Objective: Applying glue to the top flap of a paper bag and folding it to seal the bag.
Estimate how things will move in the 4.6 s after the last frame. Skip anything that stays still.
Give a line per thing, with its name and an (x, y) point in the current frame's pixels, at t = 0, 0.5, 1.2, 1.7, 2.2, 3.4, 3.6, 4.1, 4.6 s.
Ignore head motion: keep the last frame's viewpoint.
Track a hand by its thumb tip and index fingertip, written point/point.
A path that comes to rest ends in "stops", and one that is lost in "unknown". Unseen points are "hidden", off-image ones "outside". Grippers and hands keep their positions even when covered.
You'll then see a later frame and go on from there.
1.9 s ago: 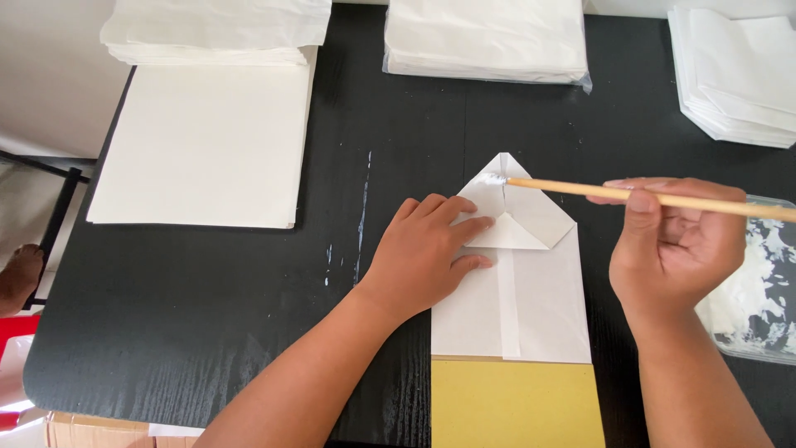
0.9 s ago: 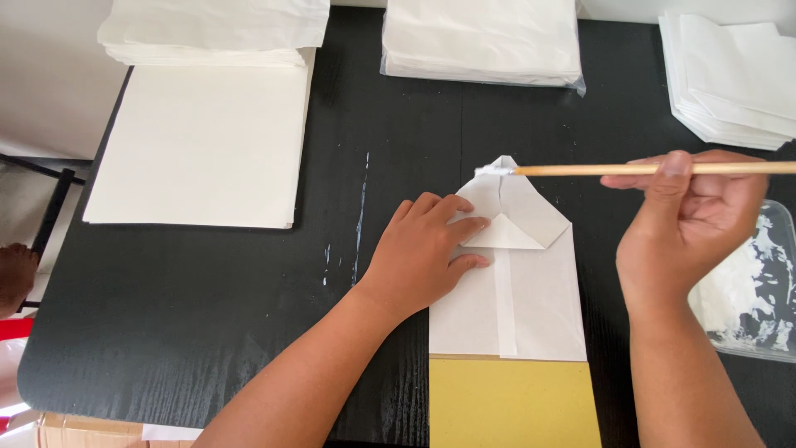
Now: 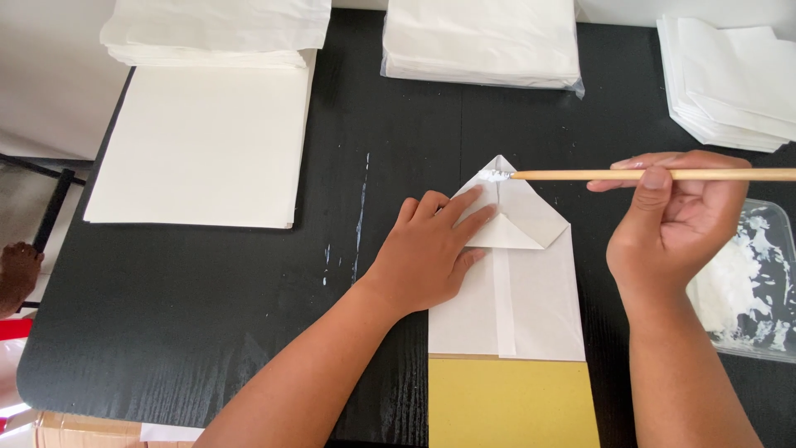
wooden glue brush: (654, 174) (649, 172) (655, 172) (656, 168) (666, 167) (678, 153) (674, 154) stops
left hand: (480, 250)/(490, 209) (484, 251)/(491, 210) (483, 252)/(490, 210) (484, 251)/(491, 209) (483, 251)/(491, 210) (500, 256)/(505, 209) stops
right hand: (658, 160)/(669, 167) (644, 161)/(653, 166) (644, 163)/(654, 161) (652, 160)/(669, 159) (662, 158)/(677, 158) (696, 135)/(707, 146) (695, 136)/(705, 147) (681, 136)/(693, 145) (680, 136)/(695, 144)

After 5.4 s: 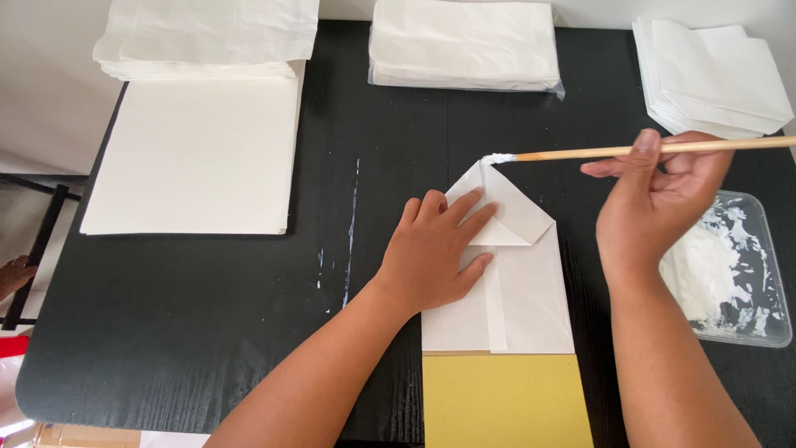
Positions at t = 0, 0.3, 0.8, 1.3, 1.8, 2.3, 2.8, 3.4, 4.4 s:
wooden glue brush: (649, 149) (646, 151) (647, 150) (662, 155) (662, 175) (656, 174) (634, 173) (656, 171) (675, 177)
right hand: (653, 131)/(668, 144) (652, 134)/(665, 148) (643, 135)/(655, 149) (661, 143)/(675, 148) (657, 160)/(683, 160) (644, 165)/(667, 165) (609, 165)/(635, 161) (641, 162)/(668, 161) (664, 167)/(691, 160)

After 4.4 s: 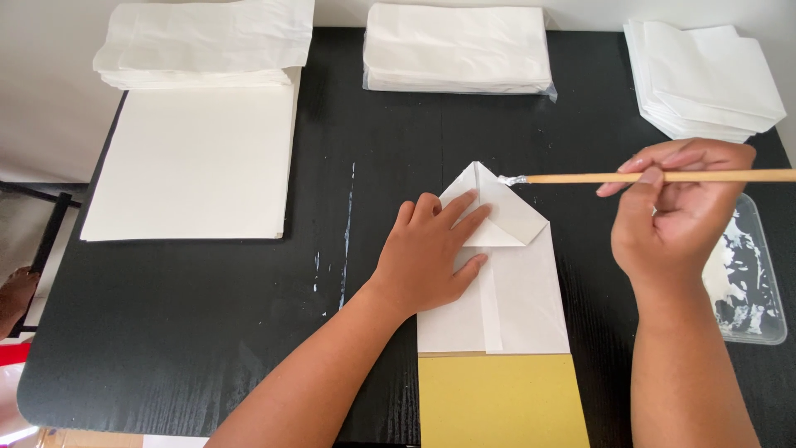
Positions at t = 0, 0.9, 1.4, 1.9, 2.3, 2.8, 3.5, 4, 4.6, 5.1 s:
wooden glue brush: (662, 177) (660, 181) (664, 182) (676, 184) (647, 177) (663, 162) (656, 165) (654, 168) outside (699, 331)
left hand: (483, 255)/(484, 209) (483, 256)/(485, 209) (484, 255)/(485, 209) (482, 255)/(484, 209) (482, 255)/(484, 209) (483, 255)/(484, 209) (483, 255)/(484, 209) (483, 255)/(485, 209) (482, 260)/(485, 204) (472, 250)/(473, 224)
right hand: (652, 166)/(677, 160) (646, 166)/(671, 163) (647, 168)/(672, 167) (666, 167)/(687, 169) (621, 167)/(645, 165) (663, 147)/(684, 154) (639, 151)/(658, 153) (635, 156)/(649, 156) outside outside

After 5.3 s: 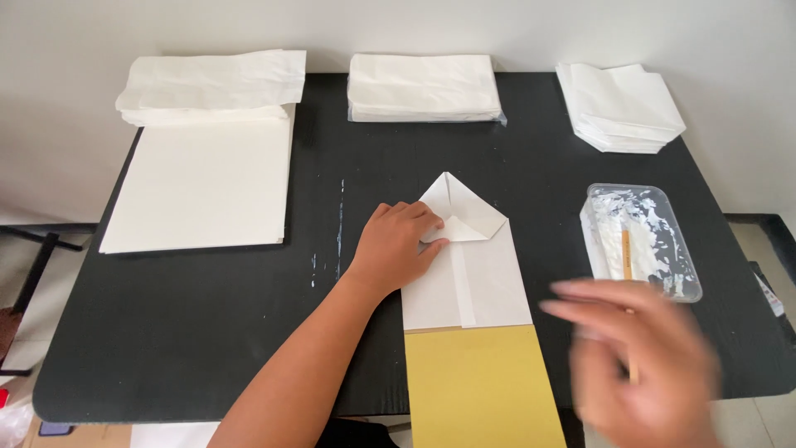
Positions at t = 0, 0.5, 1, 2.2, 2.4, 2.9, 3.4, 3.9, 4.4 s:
left hand: (441, 241)/(438, 230) (418, 239)/(423, 228) (422, 233)/(426, 213) (441, 193)/(442, 140) (438, 197)/(447, 137) (429, 206)/(450, 145) (418, 221)/(448, 163) (427, 221)/(437, 166) (435, 225)/(438, 171)
right hand: (603, 323)/(554, 310) (452, 231)/(465, 190) (449, 227)/(458, 180) (449, 230)/(457, 215) (451, 231)/(460, 213) (455, 230)/(473, 199) (453, 228)/(465, 198) (454, 228)/(457, 190) (448, 227)/(441, 197)

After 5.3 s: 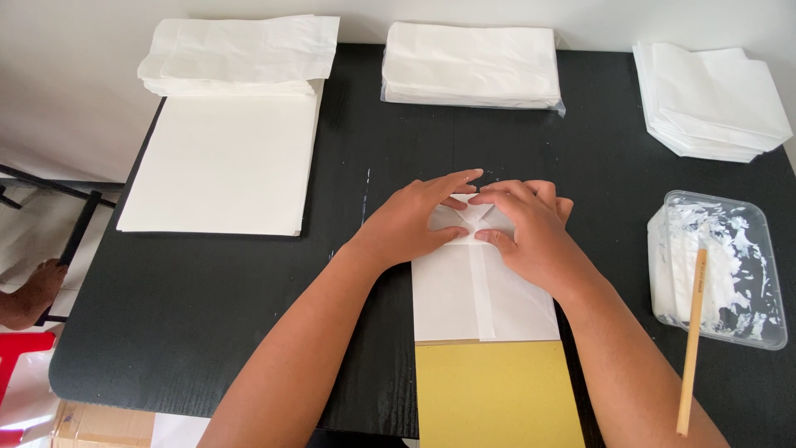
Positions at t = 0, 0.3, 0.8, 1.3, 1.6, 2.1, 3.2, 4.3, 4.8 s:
left hand: (466, 236)/(479, 172) (453, 219)/(479, 170) (454, 201)/(487, 161) (456, 193)/(494, 156) (462, 211)/(494, 162) (452, 237)/(492, 178) (432, 225)/(464, 154) (464, 241)/(461, 225) (467, 240)/(464, 227)
right hand: (478, 233)/(474, 207) (483, 234)/(481, 195) (483, 234)/(483, 189) (481, 234)/(481, 191) (479, 234)/(479, 198) (480, 234)/(479, 205) (483, 235)/(473, 228) (500, 235)/(488, 229) (515, 241)/(497, 228)

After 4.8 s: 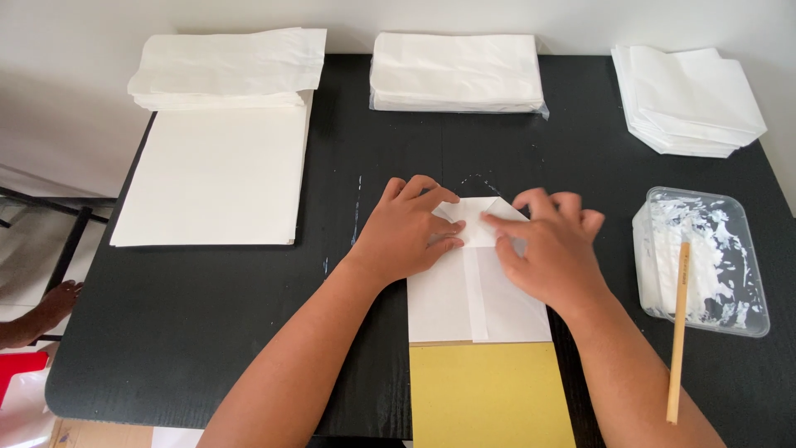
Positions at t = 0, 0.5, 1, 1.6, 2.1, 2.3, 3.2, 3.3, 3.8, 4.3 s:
left hand: (459, 242)/(455, 231) (455, 244)/(454, 234) (454, 249)/(453, 238) (452, 237)/(459, 211) (458, 244)/(462, 193) (454, 245)/(460, 182) (455, 247)/(463, 193) (447, 235)/(452, 189) (458, 250)/(467, 204) (456, 262)/(455, 233)
right hand: (505, 242)/(488, 230) (496, 235)/(482, 216) (499, 237)/(495, 201) (487, 243)/(482, 229) (491, 246)/(483, 230) (476, 252)/(474, 246) (472, 262)/(468, 247) (472, 262)/(468, 247) (474, 263)/(470, 248) (489, 252)/(485, 237)

